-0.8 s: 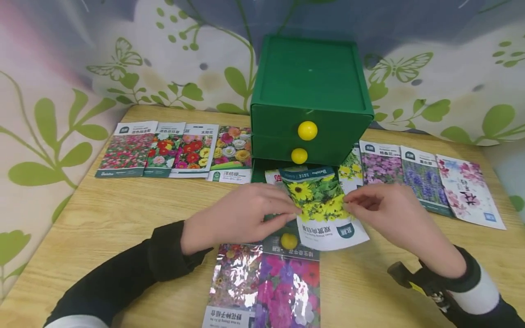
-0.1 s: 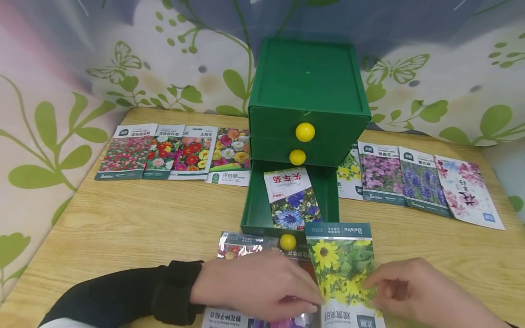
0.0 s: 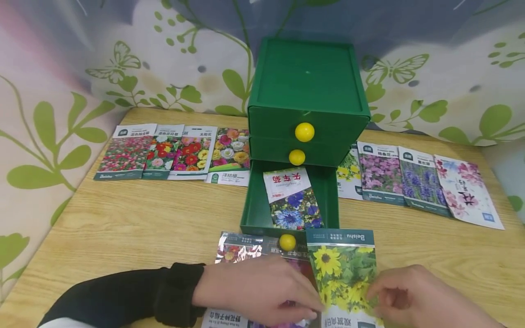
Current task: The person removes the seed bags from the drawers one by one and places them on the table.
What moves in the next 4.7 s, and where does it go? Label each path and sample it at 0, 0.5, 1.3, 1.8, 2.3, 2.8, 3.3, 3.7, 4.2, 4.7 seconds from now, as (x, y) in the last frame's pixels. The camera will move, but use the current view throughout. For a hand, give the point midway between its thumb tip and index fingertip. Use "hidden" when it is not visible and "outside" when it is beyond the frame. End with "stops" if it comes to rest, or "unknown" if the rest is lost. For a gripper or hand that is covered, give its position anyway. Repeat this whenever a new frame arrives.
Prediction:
yellow sunflower seed packet: (345, 283) (345, 297) (339, 295) stops
blue cornflower seed packet: (293, 198) (293, 198) (293, 198) (293, 198) (293, 198) (290, 198) (292, 198) (296, 194) (317, 204) (355, 242)
left hand: (317, 308) (313, 315) (307, 308) (297, 267) (275, 201) (268, 208) (274, 203) (276, 194) (294, 204) (325, 246)
right hand: (364, 296) (362, 321) (358, 305) (358, 256) (318, 209) (304, 205) (303, 203) (308, 194) (329, 202) (366, 234)

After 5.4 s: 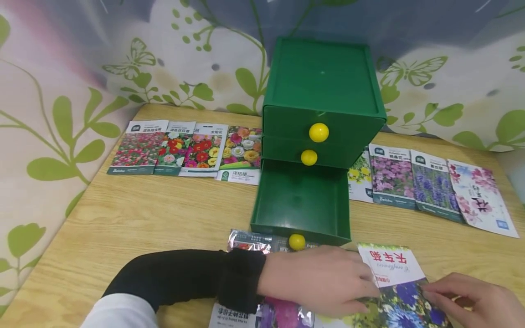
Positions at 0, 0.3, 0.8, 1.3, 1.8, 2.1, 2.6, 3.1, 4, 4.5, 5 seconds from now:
blue cornflower seed packet: (400, 289) (402, 298) (401, 302) (400, 302) (398, 309) stops
green drawer with yellow knob: (302, 202) (302, 202) (302, 202) (302, 202) (302, 202) (302, 202) (302, 202) (303, 202) (304, 191) (305, 183) (304, 174)
left hand: (366, 298) (368, 312) (362, 316) (360, 307) (360, 248) (344, 161) (304, 110) (295, 108) stops
right hand: (415, 288) (418, 302) (414, 311) (416, 301) (362, 272) (327, 269) (296, 253) (291, 248) (295, 228) (296, 212) (295, 194)

